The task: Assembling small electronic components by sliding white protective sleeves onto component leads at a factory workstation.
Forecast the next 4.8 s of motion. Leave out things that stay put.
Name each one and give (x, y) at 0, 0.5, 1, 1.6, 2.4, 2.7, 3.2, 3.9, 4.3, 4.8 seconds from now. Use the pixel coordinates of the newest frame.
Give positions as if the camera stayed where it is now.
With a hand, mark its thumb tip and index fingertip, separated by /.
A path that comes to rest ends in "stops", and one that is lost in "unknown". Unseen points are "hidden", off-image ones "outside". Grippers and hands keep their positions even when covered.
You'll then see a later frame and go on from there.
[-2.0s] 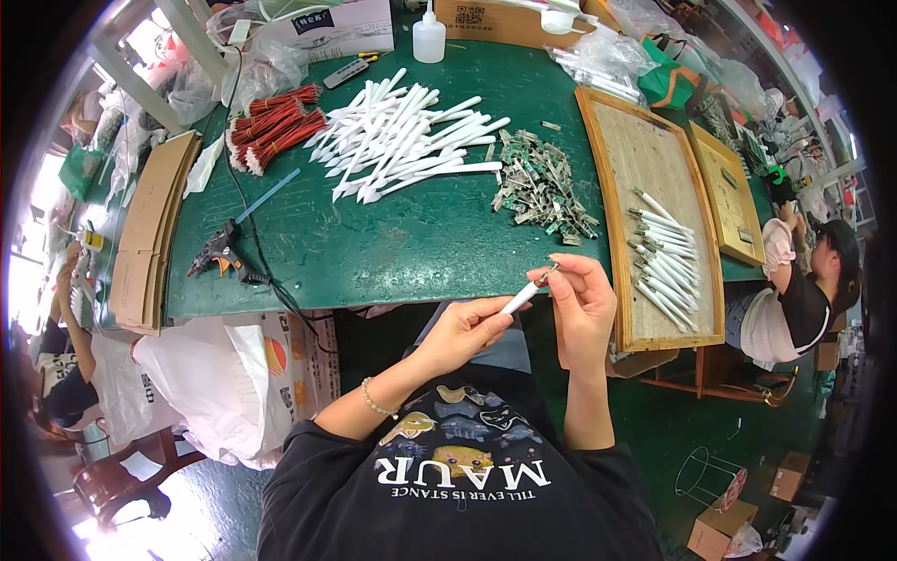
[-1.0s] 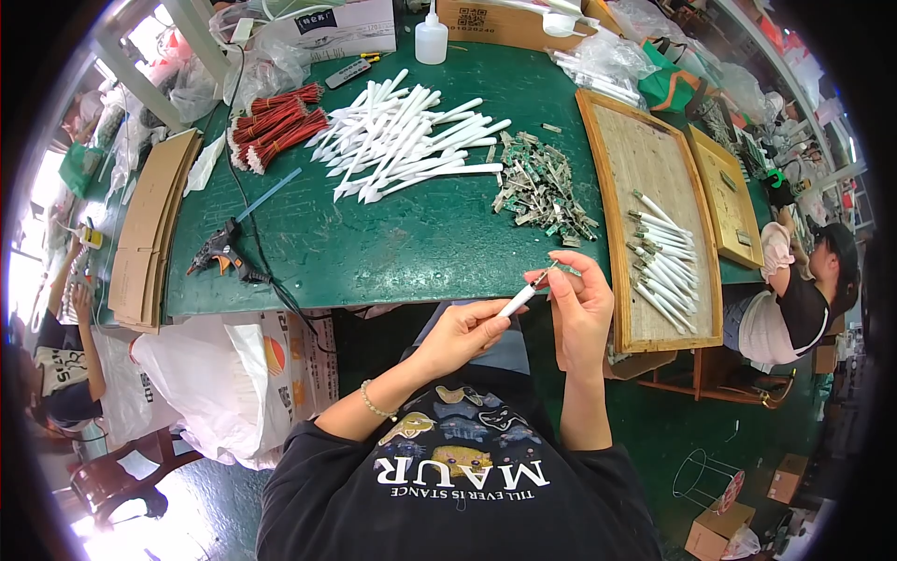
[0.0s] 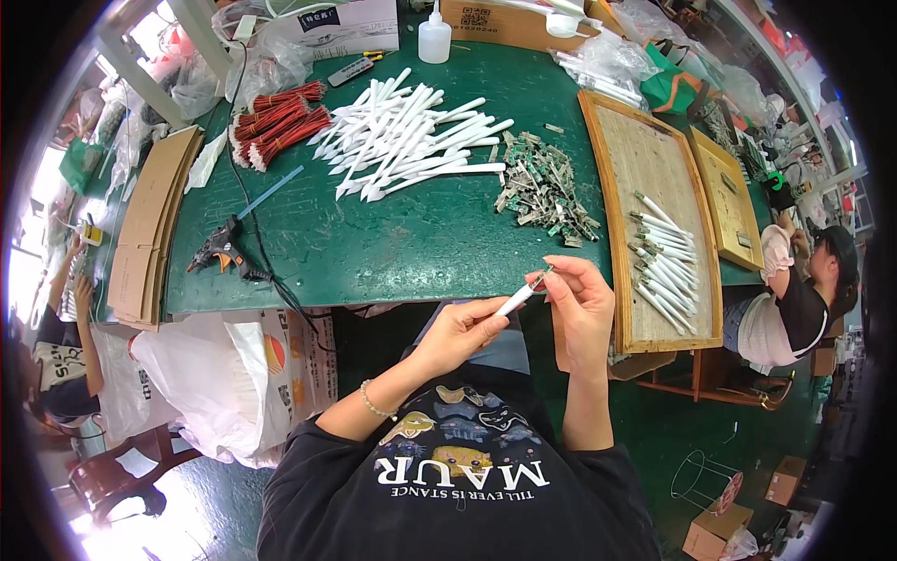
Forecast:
small green circuit board with leads: (548, 271) (552, 274) (553, 276) (551, 281) (533, 294) stops
right hand: (551, 276)/(549, 259) (556, 279)/(552, 266) (556, 281)/(552, 268) (553, 289)/(551, 275) (538, 298)/(544, 285) (531, 304)/(538, 296) stops

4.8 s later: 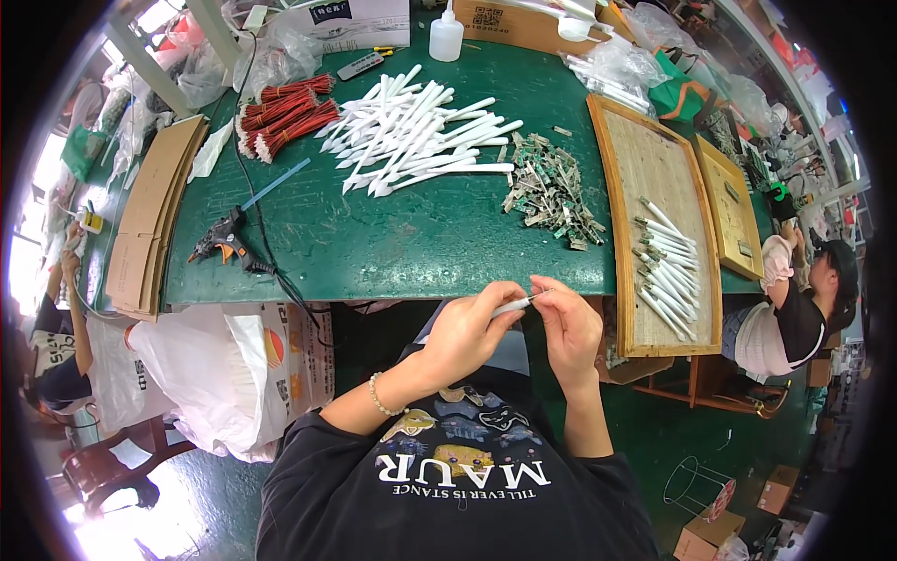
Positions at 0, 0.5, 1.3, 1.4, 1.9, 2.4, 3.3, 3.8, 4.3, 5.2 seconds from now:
white plastic sleeve: (513, 304) (515, 305) (516, 304) (518, 304) (517, 307) (511, 307) (494, 316) (508, 305) stops
small green circuit board with leads: (540, 295) (543, 293) (537, 295) (537, 297) (539, 293) (533, 287) stops
left hand: (518, 312)/(516, 294) (519, 311)/(520, 292) (519, 311)/(519, 293) (520, 312)/(521, 293) (519, 307)/(529, 291) (513, 302)/(522, 290) stops
right hand: (536, 301)/(543, 296) (539, 299)/(549, 295) (540, 296)/(549, 289) (539, 297)/(547, 289) (551, 287)/(544, 269) (536, 291)/(533, 269) (533, 288)/(532, 274) (529, 294)/(534, 283) (533, 292)/(535, 283) (539, 286)/(539, 278)

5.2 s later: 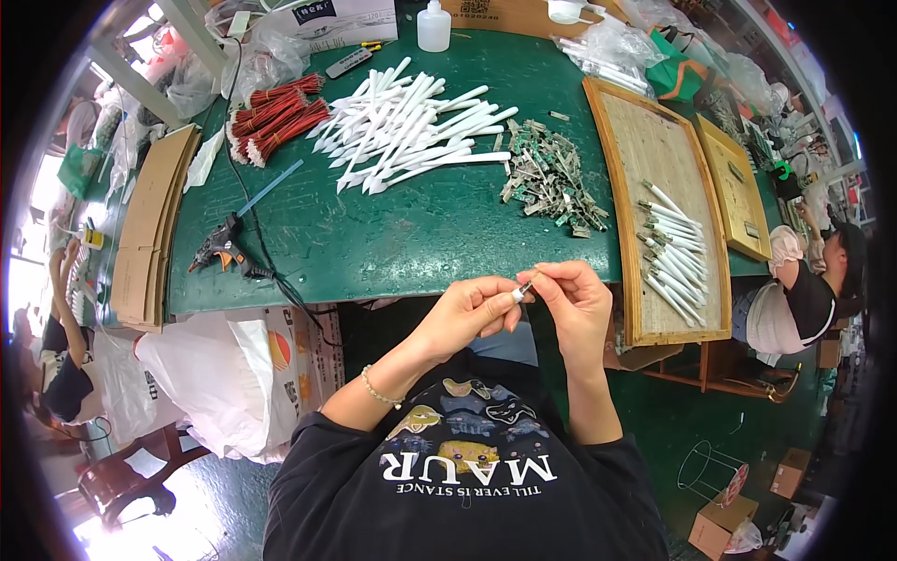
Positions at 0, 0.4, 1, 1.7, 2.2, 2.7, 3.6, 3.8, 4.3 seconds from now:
white plastic sleeve: (513, 299) (513, 298) (521, 290) (511, 292) (527, 280) (565, 287) hidden hidden hidden
small green circuit board with leads: (528, 283) (526, 287) (537, 279) (536, 275) (547, 269) (562, 256) hidden hidden hidden
left hand: (513, 293)/(530, 297) (512, 294)/(528, 298) (525, 288)/(533, 292) (528, 294)/(522, 282) (536, 288)/(532, 276) (577, 284)/(565, 234) outside/(418, 535) (427, 186)/(434, 162) (447, 162)/(444, 157)
right hand: (540, 277)/(540, 269) (537, 282)/(535, 278) (560, 282)/(544, 275) (540, 286)/(544, 279) (554, 275)/(551, 275) (563, 317)/(573, 296) (562, 240)/(565, 224) (535, 215)/(539, 204) (518, 227)/(516, 219)

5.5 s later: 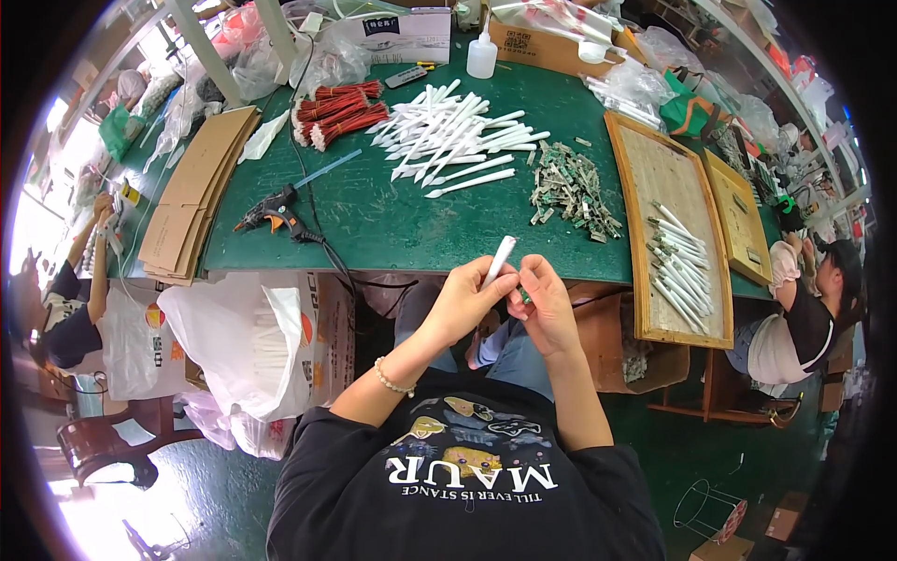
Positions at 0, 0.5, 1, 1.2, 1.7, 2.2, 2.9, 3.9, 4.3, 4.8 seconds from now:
white plastic sleeve: (498, 261) (498, 266) (521, 301) (522, 303) (516, 312) (515, 308) (510, 326) stops
small green circuit board with leads: (526, 296) (544, 280) (545, 273) (538, 278) (563, 276) (551, 278) (532, 293) (539, 298) stops
left hand: (516, 275)/(518, 277) (501, 278)/(518, 276) (519, 306)/(530, 290) (521, 309)/(535, 299) (517, 317)/(539, 301) (512, 307)/(535, 292) (506, 316)/(519, 305) (506, 314)/(525, 306) stops
right hand: (527, 270)/(524, 271) (541, 284)/(543, 270) (544, 277)/(545, 254) (538, 283)/(535, 260) (564, 278)/(563, 254) (548, 286)/(548, 262) (528, 299)/(534, 282) (530, 305)/(540, 293) stops

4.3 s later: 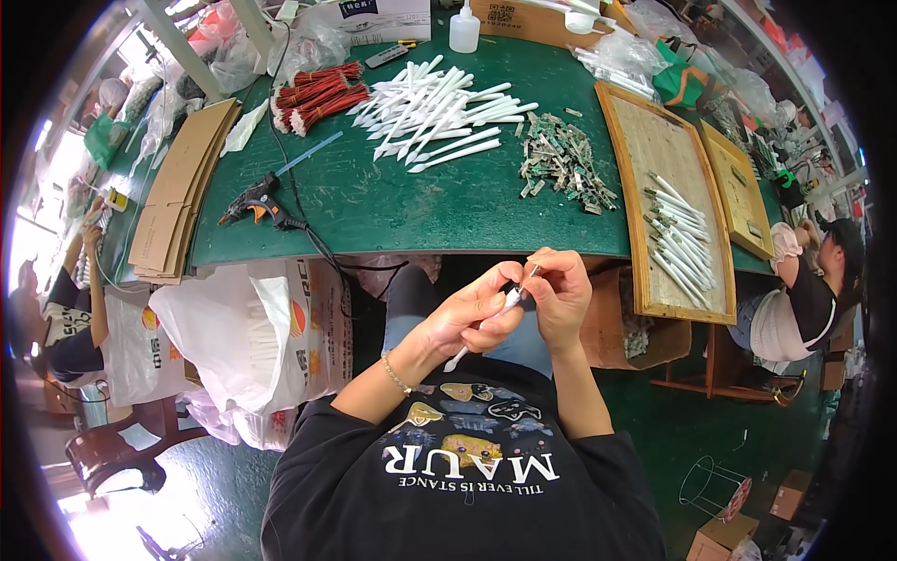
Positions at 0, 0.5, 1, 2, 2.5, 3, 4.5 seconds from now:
left hand: (496, 290)/(517, 282) (498, 290)/(519, 281) (502, 293)/(522, 284) (495, 287)/(518, 276) (495, 290)/(519, 279) (495, 289)/(518, 280) (515, 191)/(522, 167)
right hand: (525, 280)/(538, 268) (525, 283)/(537, 265) (524, 287)/(539, 270) (526, 285)/(529, 262) (527, 283)/(527, 269) (529, 287)/(530, 272) (710, 241)/(708, 221)

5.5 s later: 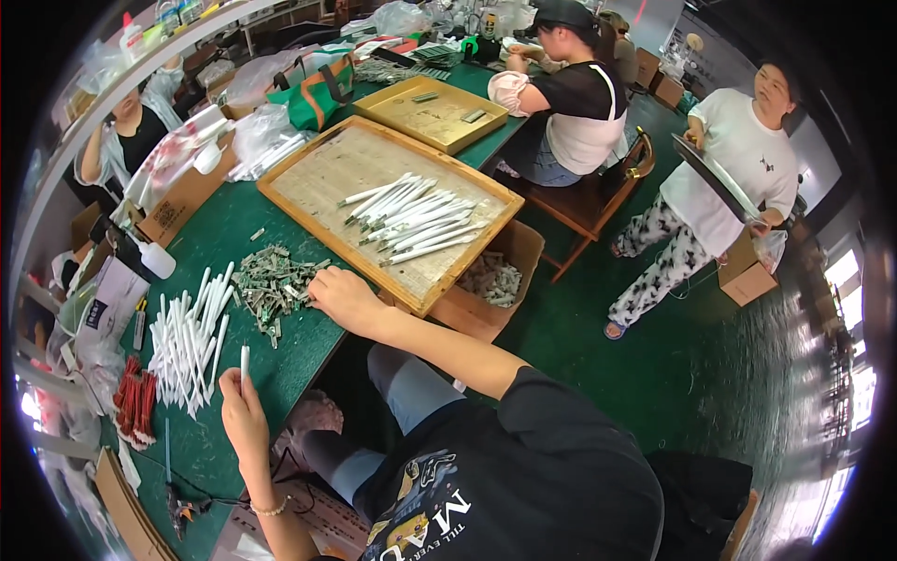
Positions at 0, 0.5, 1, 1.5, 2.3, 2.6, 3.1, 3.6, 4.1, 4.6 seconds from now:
white plastic sleeve: (244, 366) (260, 369) (267, 355) (274, 370) (316, 399) (318, 402) (319, 405) (317, 406) (328, 404) (335, 398)
small green circuit board with leads: hidden hidden (278, 350) (287, 371) (298, 370) (297, 373) (295, 376) (297, 383) (312, 389) (322, 383)
left hand: (245, 379)/(241, 374) (269, 375)/(262, 365) (276, 362)/(272, 354) (283, 377)/(291, 381) (316, 414)/(319, 395) (318, 415)/(321, 396) (319, 420)/(325, 401) (318, 420)/(326, 402) (327, 418)/(339, 403) (334, 411)/(346, 398)
right hand: (317, 304)/(319, 295) (307, 321)/(301, 316) (291, 346)/(285, 340) (294, 375)/(284, 365) (300, 379)/(288, 361) (300, 382)/(290, 368) (298, 383)/(289, 370) (300, 388)/(290, 378) (316, 384)/(309, 383) (339, 374)/(326, 373)

